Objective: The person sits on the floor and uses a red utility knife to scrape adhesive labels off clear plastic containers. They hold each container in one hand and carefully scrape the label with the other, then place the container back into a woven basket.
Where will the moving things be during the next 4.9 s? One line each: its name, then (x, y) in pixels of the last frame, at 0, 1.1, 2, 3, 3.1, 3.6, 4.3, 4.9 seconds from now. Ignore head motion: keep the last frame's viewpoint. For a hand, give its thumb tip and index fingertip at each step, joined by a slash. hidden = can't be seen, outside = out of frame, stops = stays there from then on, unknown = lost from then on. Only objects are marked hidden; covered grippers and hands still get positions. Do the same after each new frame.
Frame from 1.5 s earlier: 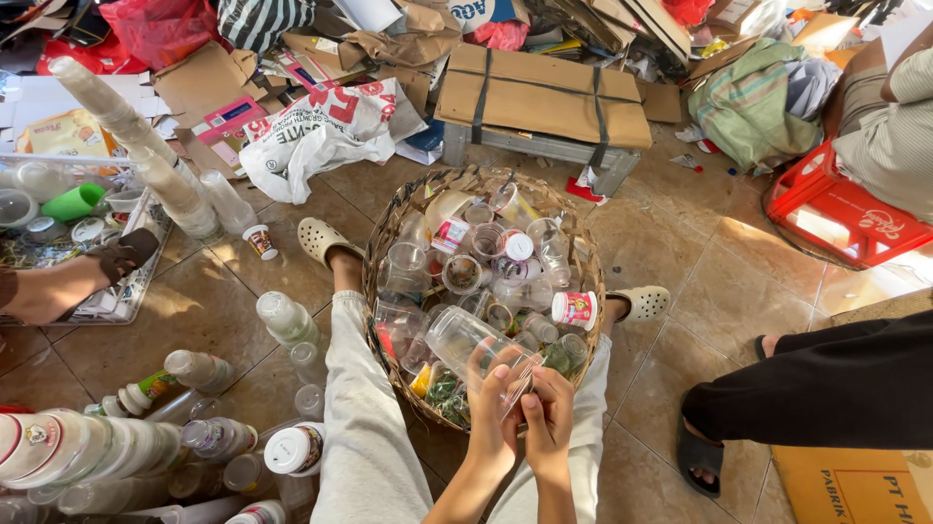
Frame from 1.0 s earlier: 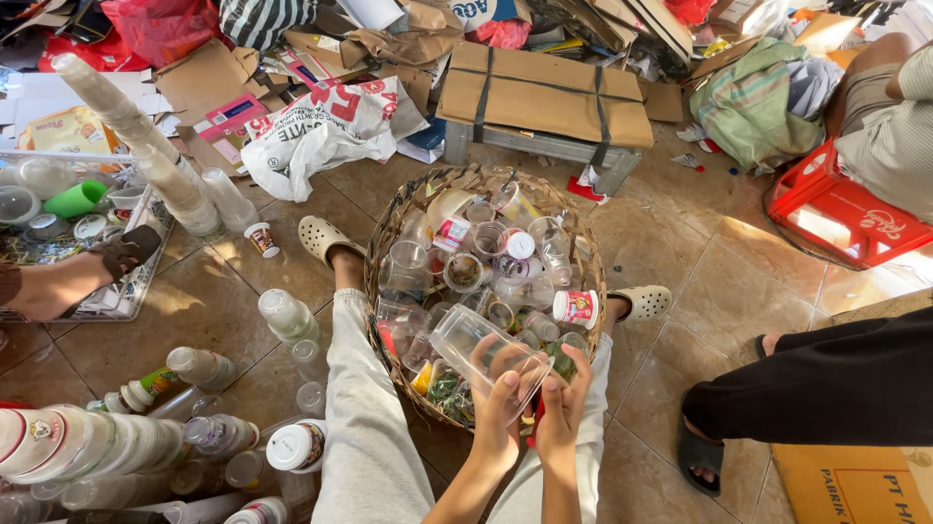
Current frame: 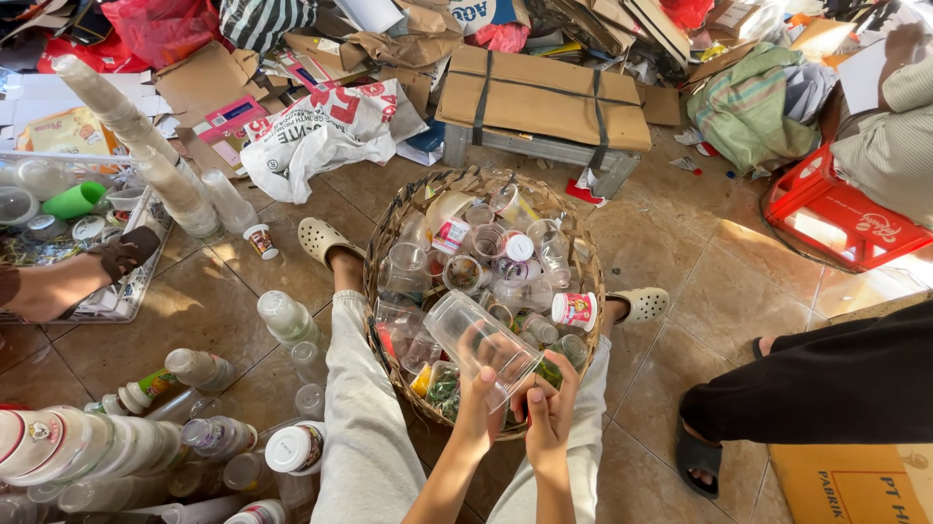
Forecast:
red utility knife: hidden hidden (526, 387) (524, 392) (527, 392) (532, 406) (541, 426) (546, 433)
left hand: (493, 374)/(482, 321) (504, 363)/(482, 324) (507, 365)/(485, 324) (503, 362)/(482, 328) (505, 362)/(480, 328) (511, 372)/(485, 327) (516, 372)/(456, 315) (523, 373)/(464, 324)
right hand: (537, 389)/(549, 353) (508, 388)/(523, 355) (519, 382)/(530, 357) (512, 390)/(537, 344) (516, 388)/(537, 345) (536, 380)/(543, 356) (521, 394)/(537, 365) (533, 382)/(530, 382)

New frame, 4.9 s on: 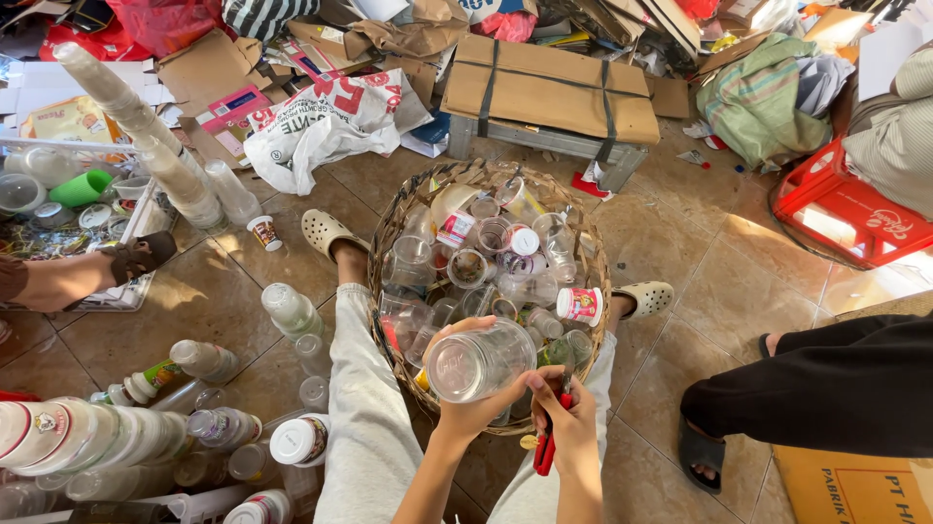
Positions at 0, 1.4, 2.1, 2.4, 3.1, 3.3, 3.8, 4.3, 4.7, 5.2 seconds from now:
clear plastic cup: (480, 361) (454, 349) (455, 350) (459, 347) (455, 335) (424, 329) (451, 329) (475, 332) (488, 329) (462, 321)
red utility knife: (551, 432) (537, 429) (533, 435) (531, 430) (552, 427) (559, 429) (542, 418) (541, 419) (548, 414) (549, 413)
left hand: (529, 373)/(469, 323) (505, 374)/(473, 315) (509, 374)/(468, 315) (510, 368)/(472, 315) (486, 353)/(442, 305) (447, 345)/(415, 305) (458, 344)/(441, 305) (460, 341)/(484, 311) (465, 343)/(493, 308) (463, 343)/(443, 307)
right hand: (538, 381)/(535, 380) (515, 381)/(508, 380) (518, 387)/(506, 387) (522, 381)/(510, 378) (544, 377)/(531, 380) (528, 377)/(522, 367) (520, 366)/(515, 357) (531, 366)/(526, 355) (531, 369)/(535, 359) (519, 363)/(518, 353)

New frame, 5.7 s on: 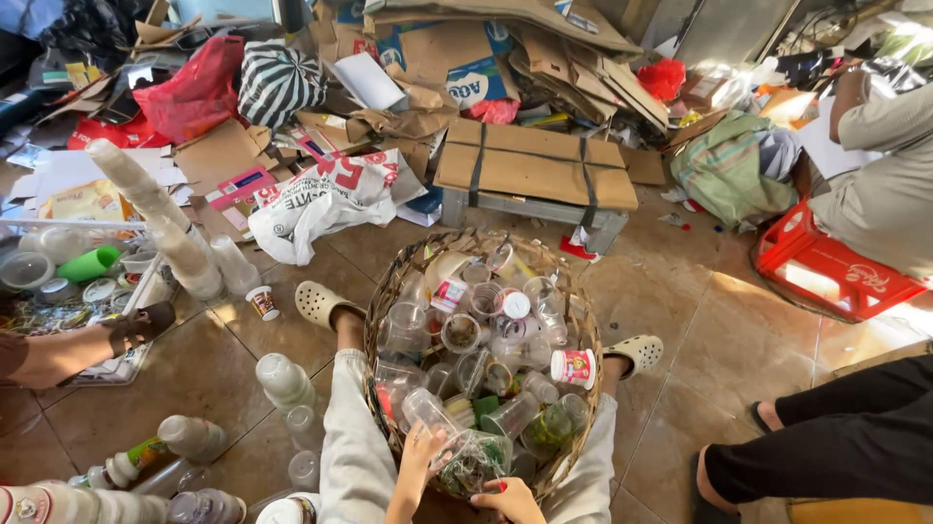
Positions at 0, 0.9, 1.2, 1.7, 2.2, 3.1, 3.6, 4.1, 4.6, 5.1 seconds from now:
clear plastic cup: (436, 426) (436, 413) (438, 404) (439, 401) (441, 406) (446, 404) (445, 401) (445, 401) (435, 395) (456, 318)
red utility knife: (499, 491) (510, 496) (517, 497) (517, 489) (516, 478) (521, 484) (525, 488) (527, 483) (517, 479) (543, 419)
woven basket of plastic cups: (483, 364) (483, 364) (478, 352) (471, 351) (474, 348) (478, 349) (479, 345) stops
left hand: (440, 434)/(423, 422) (432, 423)/(423, 406) (433, 415)/(425, 396) (434, 408)/(424, 394) (434, 414)/(406, 404) (441, 409)/(411, 398) (440, 402)/(406, 397) (441, 402)/(408, 396) (458, 387)/(412, 400) (461, 302)/(464, 316)
right hand: (476, 501)/(484, 493) (494, 493)/(495, 473) (493, 482)/(497, 469) (497, 473)/(492, 468) (501, 475)/(495, 466) (501, 475)/(500, 468) (499, 467)/(498, 464) (502, 466)/(498, 464) (481, 479)/(495, 466) (503, 365)/(506, 370)

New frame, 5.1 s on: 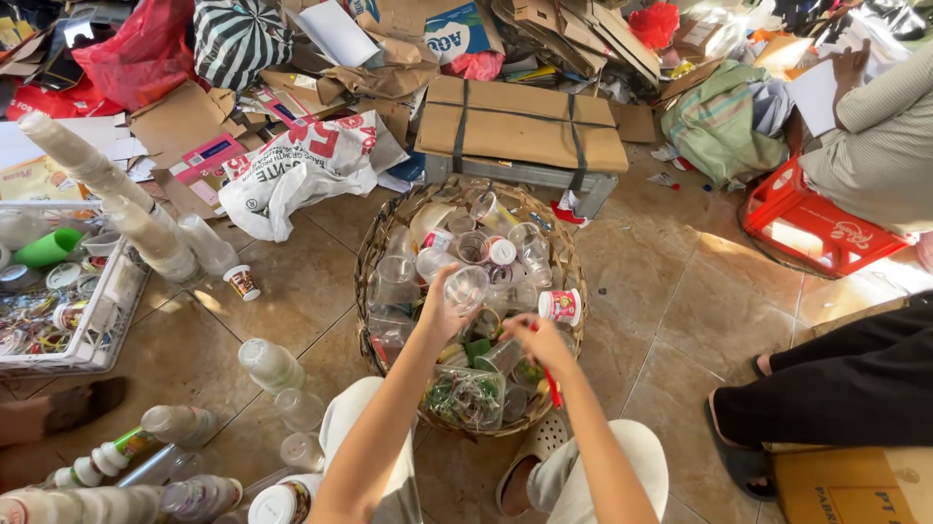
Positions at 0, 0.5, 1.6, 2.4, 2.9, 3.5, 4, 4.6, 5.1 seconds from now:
clear plastic cup: (453, 278) (473, 262) (473, 254) stops
red utility knife: (548, 373) (543, 307) (535, 324) (529, 326) stops
left hand: (458, 261)/(461, 275) (458, 248)/(476, 261) (449, 246)/(474, 240) (441, 249)/(468, 245) (445, 249)/(470, 246) (444, 245)/(468, 242) stops
right hand: (505, 322)/(508, 327) (507, 284)/(517, 279) (508, 280)/(508, 284) (499, 285)/(501, 288) stops

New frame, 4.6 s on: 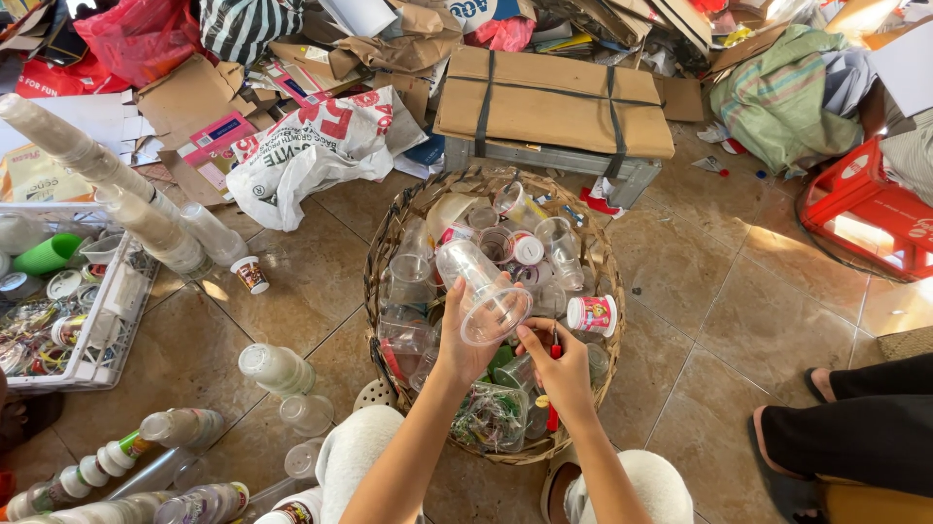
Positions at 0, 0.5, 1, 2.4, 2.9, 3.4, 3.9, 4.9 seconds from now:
clear plastic cup: (483, 291) (483, 291) (482, 291) (481, 291) (480, 292) (478, 288) (481, 295) (429, 317)
red utility knife: (554, 384) (553, 384) (553, 384) (554, 385) (554, 386) (560, 370) (584, 365) hidden
left hand: (456, 276)/(481, 278) (456, 277)/(480, 280) (458, 278)/(482, 276) (458, 280)/(482, 276) (456, 277)/(480, 275) (448, 274)/(485, 269) (458, 277)/(484, 280) (428, 302)/(434, 299)
right hand: (522, 331)/(521, 330) (522, 330)/(521, 330) (522, 330)/(521, 330) (521, 331)/(521, 329) (521, 332)/(521, 331) (513, 345)/(529, 316) (526, 337)/(523, 318) (479, 456)/(471, 432)

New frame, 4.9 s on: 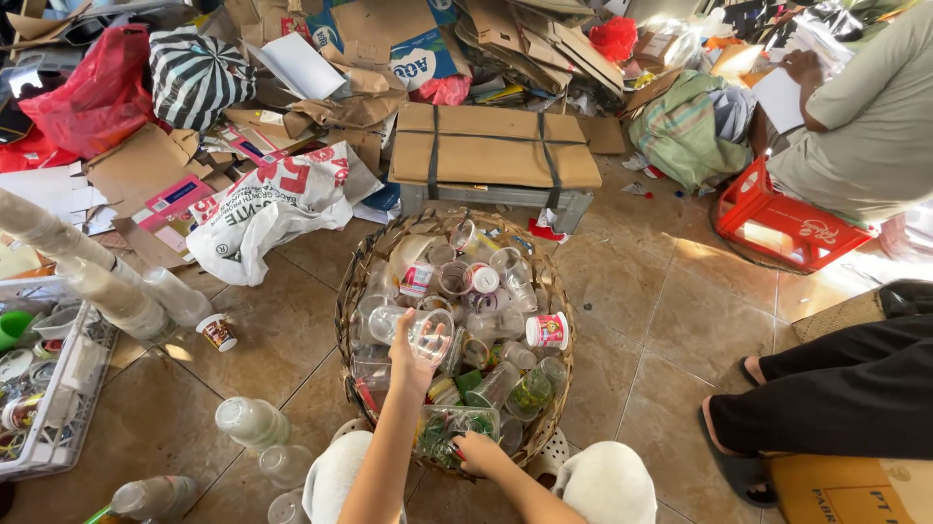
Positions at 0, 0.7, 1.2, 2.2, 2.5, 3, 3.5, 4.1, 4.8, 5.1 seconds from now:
clear plastic cup: (411, 329) (433, 324) (453, 322) (452, 334) (443, 342) (460, 349) (468, 348) (480, 351) stops
red utility knife: hidden (472, 447) (490, 440) stops
left hand: (410, 315)/(414, 314) (435, 311)/(438, 309) (456, 314)/(458, 313) (444, 318)/(454, 322) (457, 334)/(411, 335) (455, 327)/(429, 335) (453, 331)/(454, 334) (455, 326)/(447, 324) (460, 345)/(463, 326) (462, 344)/(465, 328)
right hand: (467, 462)/(457, 441) (443, 428)/(444, 412) (504, 348)/(503, 339) (502, 357)/(503, 345) (501, 360)/(500, 349) (487, 374)/(489, 363) (482, 374)/(494, 374) (501, 352)/(506, 343) stops

